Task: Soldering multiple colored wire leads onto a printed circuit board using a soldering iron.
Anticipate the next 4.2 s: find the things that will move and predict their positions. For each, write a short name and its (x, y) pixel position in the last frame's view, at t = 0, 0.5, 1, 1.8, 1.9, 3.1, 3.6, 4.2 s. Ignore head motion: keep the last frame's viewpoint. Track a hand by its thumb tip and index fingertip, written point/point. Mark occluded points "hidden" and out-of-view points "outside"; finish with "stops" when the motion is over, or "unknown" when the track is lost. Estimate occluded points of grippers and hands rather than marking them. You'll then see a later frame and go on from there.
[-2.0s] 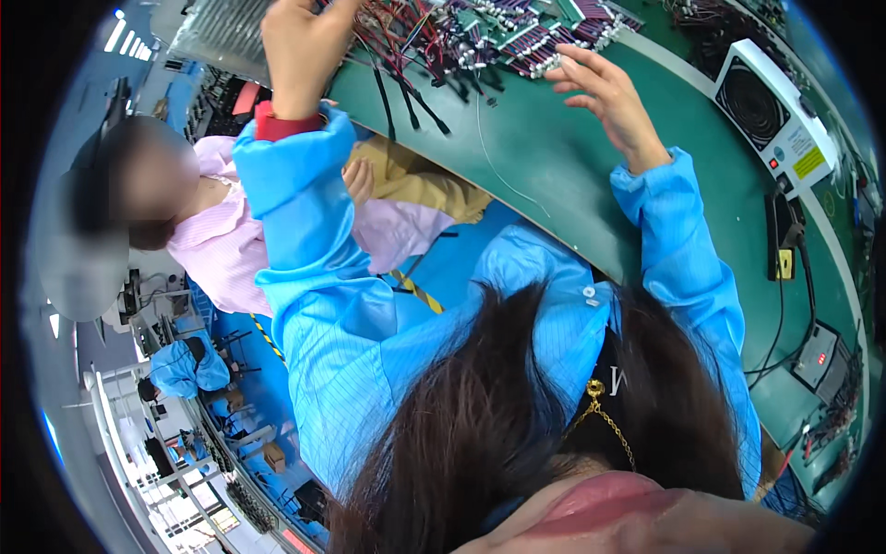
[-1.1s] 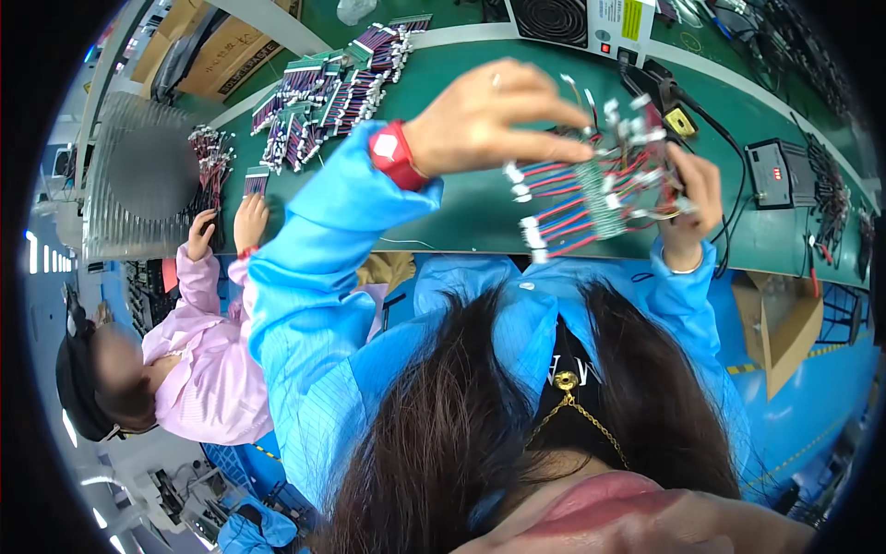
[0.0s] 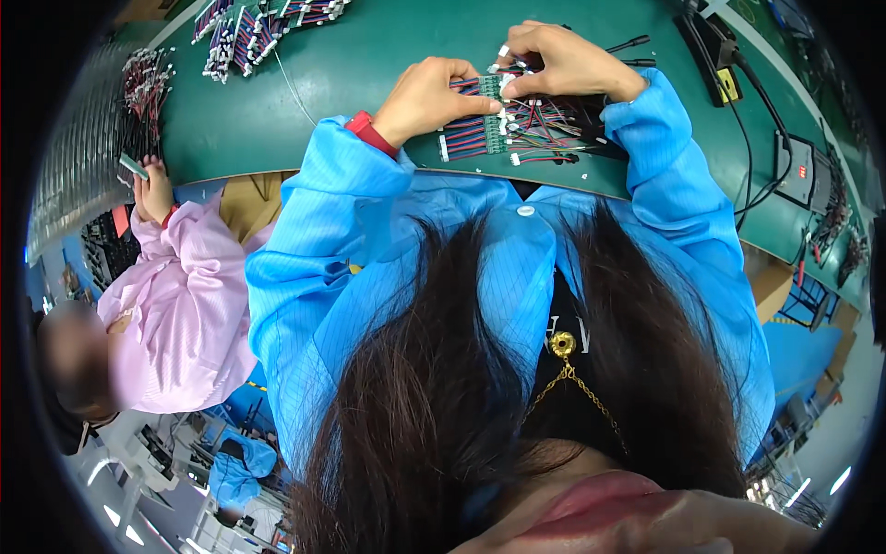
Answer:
green circuit board panel with colored wire leads: (493, 114) (505, 107) (493, 117) (485, 92) (482, 90) (479, 93) (475, 90) (482, 87)
left hand: (486, 106)/(474, 85) (497, 114)/(488, 101) (494, 103)/(486, 90) (479, 74)/(460, 73) (480, 70)/(455, 72) (483, 79)/(464, 75) (473, 65)/(460, 63) (488, 68)/(474, 62)
right hand: (517, 93)/(499, 55) (555, 60)/(505, 52) (476, 59)/(480, 106) (542, 77)/(551, 65) (533, 139)/(537, 129) (534, 113)/(542, 114) (516, 105)/(533, 105) (528, 97)/(524, 66)

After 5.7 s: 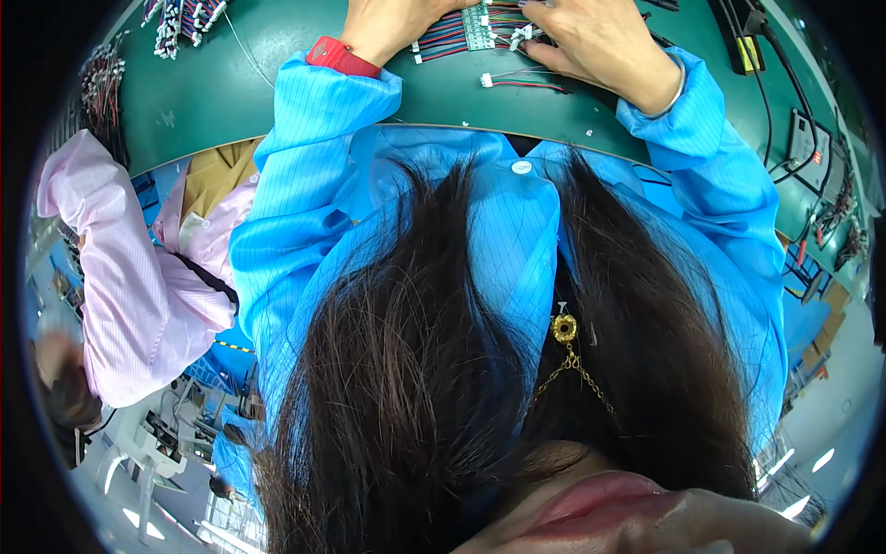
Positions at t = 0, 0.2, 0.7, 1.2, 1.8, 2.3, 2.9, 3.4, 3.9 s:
green circuit board panel with colored wire leads: (478, 22) (476, 23) (475, 17) (468, 15) (477, 10) (471, 6) outside (474, 2) (478, 15)
left hand: (470, 6)/outside (468, 11)/outside (459, 15)/outside (452, 8)/outside (479, 10)/outside (475, 19)/outside (474, 22)/outside (474, 21)/outside (476, 27)/outside
right hand: (533, 50)/(540, 37) (518, 46)/(528, 34) (496, 27)/(511, 15) (502, 43)/(516, 23) (502, 14)/outside (484, 28)/outside (520, 9)/(530, 4) outside (522, 30)/(509, 14)

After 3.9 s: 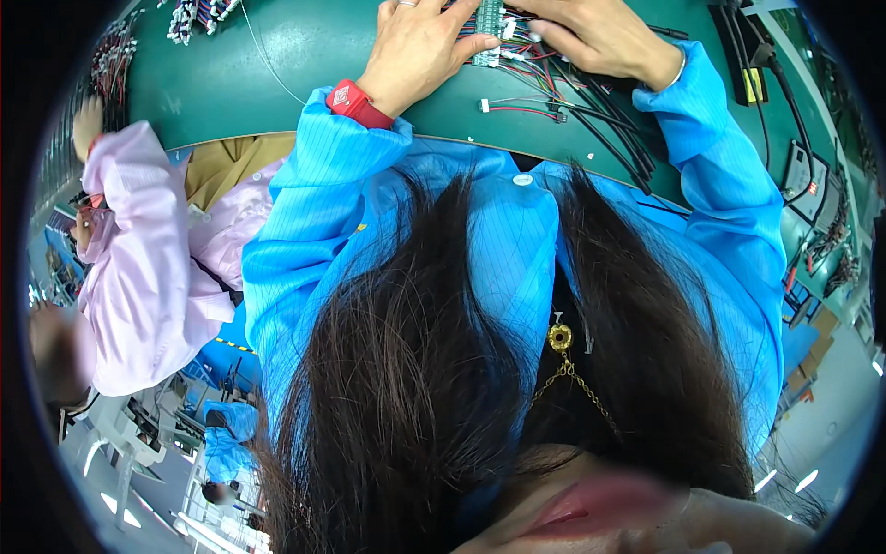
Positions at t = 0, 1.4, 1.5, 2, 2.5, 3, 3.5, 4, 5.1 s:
green circuit board panel with colored wire leads: (489, 24) (490, 20) (489, 20) (486, 20) (486, 23) (487, 26) (490, 21) (499, 9) (490, 6)
left hand: (486, 36)/outside (470, 37)/outside (466, 40)/outside (469, 44)/(473, 12) unknown
right hand: (530, 42)/(519, 25) (519, 49)/(508, 30) (516, 48)/(502, 29) (510, 53)/(486, 31) (516, 49)/(496, 30) (544, 62)/(529, 51) (600, 96)/(593, 75) (567, 41)/(565, 8) outside

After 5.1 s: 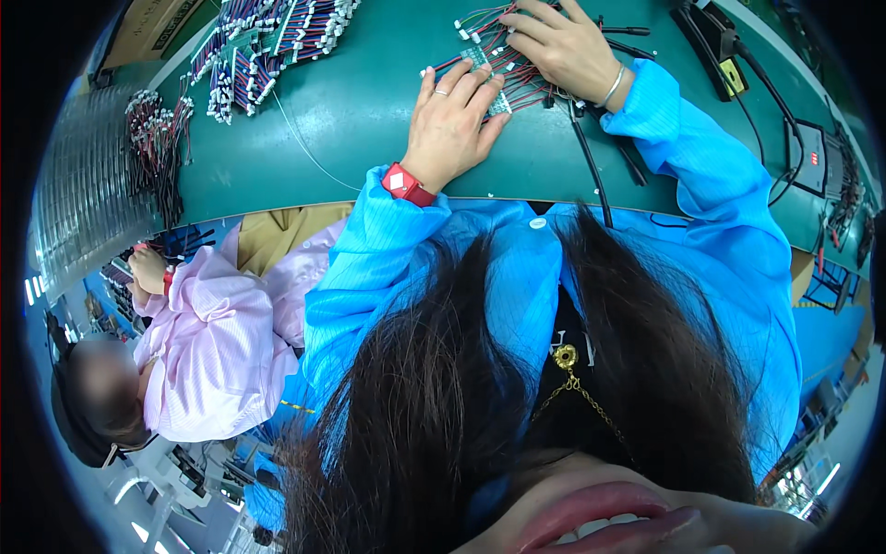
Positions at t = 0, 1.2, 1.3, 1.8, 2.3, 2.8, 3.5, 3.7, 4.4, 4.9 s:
green circuit board panel with colored wire leads: (487, 79) (491, 79) (490, 76) (484, 81) (484, 81) (484, 81) (484, 81) (484, 81) (531, 96) (531, 100)
thin silver solder wire: (316, 162) (316, 162) (316, 162) (316, 162) (316, 162) (326, 175) (376, 149) (394, 170) (370, 133) (367, 123)
left hand: (505, 113)/(501, 80) (509, 112)/(506, 77) (508, 111)/(505, 75) (484, 194)/(474, 166) (425, 210)/(419, 198) (435, 187)/(436, 182) (495, 201)/(495, 193) (509, 206)/(509, 198) (528, 115)/(528, 106) (528, 122)/(531, 115)
right hand: (521, 49)/(503, 27) (535, 58)/(507, 14) (527, 52)/(498, 12) (514, 44)/(482, 9) (675, 477)/(670, 499) (675, 493)/(666, 511) (534, 200)/(539, 206) (538, 196)/(545, 208) (581, 118)/(574, 101) (658, 104)/(657, 86)

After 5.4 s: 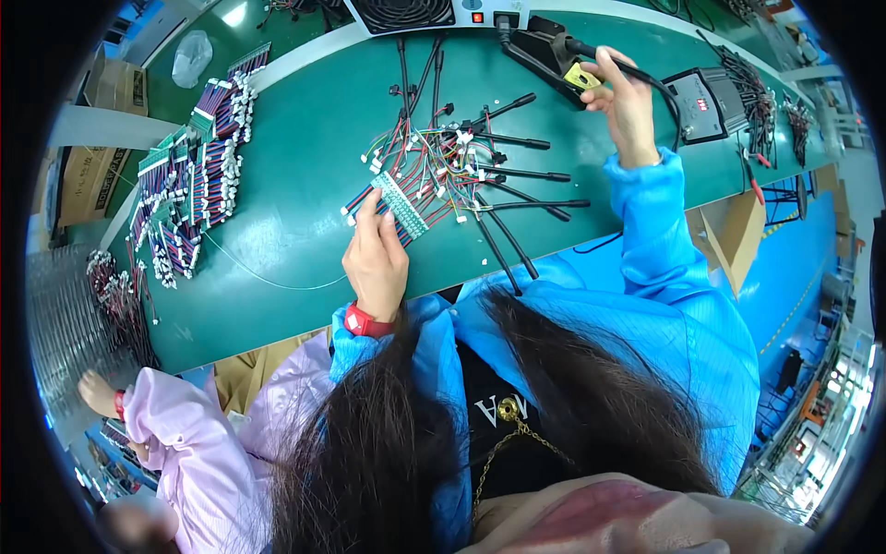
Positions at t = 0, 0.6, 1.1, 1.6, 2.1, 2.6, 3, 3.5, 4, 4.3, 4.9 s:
black soldering iron: (584, 50) (614, 61) (410, 149) (410, 138) (452, 178) (438, 177) (434, 176) (435, 177) (436, 178) (454, 176) (424, 182)
thin silver solder wire: (269, 283) (260, 309) (260, 294) (257, 289) (266, 283) (264, 280) (264, 282) (265, 283) (266, 282) (266, 285) (263, 290)
left hand: (388, 221)/(383, 205) (375, 216)/(371, 219) (381, 191)/(380, 192) (382, 188)/(376, 190) (380, 182)/(376, 188) (378, 183)/(377, 185) (378, 182)/(377, 185) (380, 180)/(378, 184) (382, 177)/(377, 191) (378, 181)/(375, 184) (426, 237)/(416, 235)
right hand: (595, 62)/(592, 62) (630, 83)/(627, 66) (453, 146)/(420, 136) (435, 129)/(410, 125) (474, 176)/(466, 163) (452, 177)/(448, 164) (451, 176)/(447, 163) (449, 178)/(447, 164) (450, 179)/(448, 167) (474, 179)/(467, 164) (432, 217)/(430, 206)

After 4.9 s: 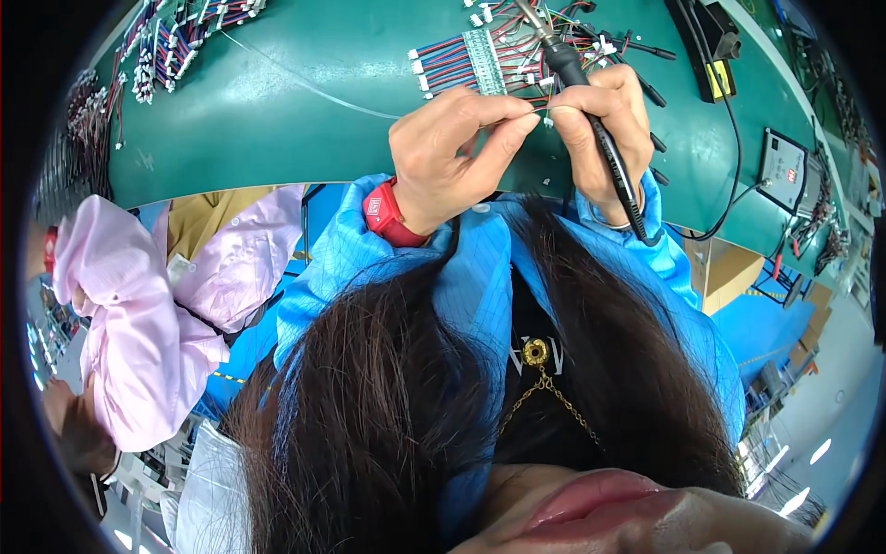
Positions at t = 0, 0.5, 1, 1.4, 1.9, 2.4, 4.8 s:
black soldering iron: (569, 69) (607, 56) (596, 59) (575, 74) (561, 69) (559, 69) (565, 75)
thin silver solder wire: (325, 96) (274, 110) (278, 108) (282, 107) (284, 106) (285, 109) (288, 113)
left hand: (521, 128)/(518, 120) (448, 62)/(448, 61) (462, 62)/(458, 63) (461, 55)/(456, 57) (464, 52)/(459, 57) (462, 54)/(458, 55) (467, 56)/(467, 54)
right hand: (542, 110)/(548, 97) (611, 78)/(608, 62) (603, 82)/(610, 60) (581, 84)/(586, 65) (568, 81)/(572, 62) (565, 82)/(569, 62) (575, 89)/(577, 69)

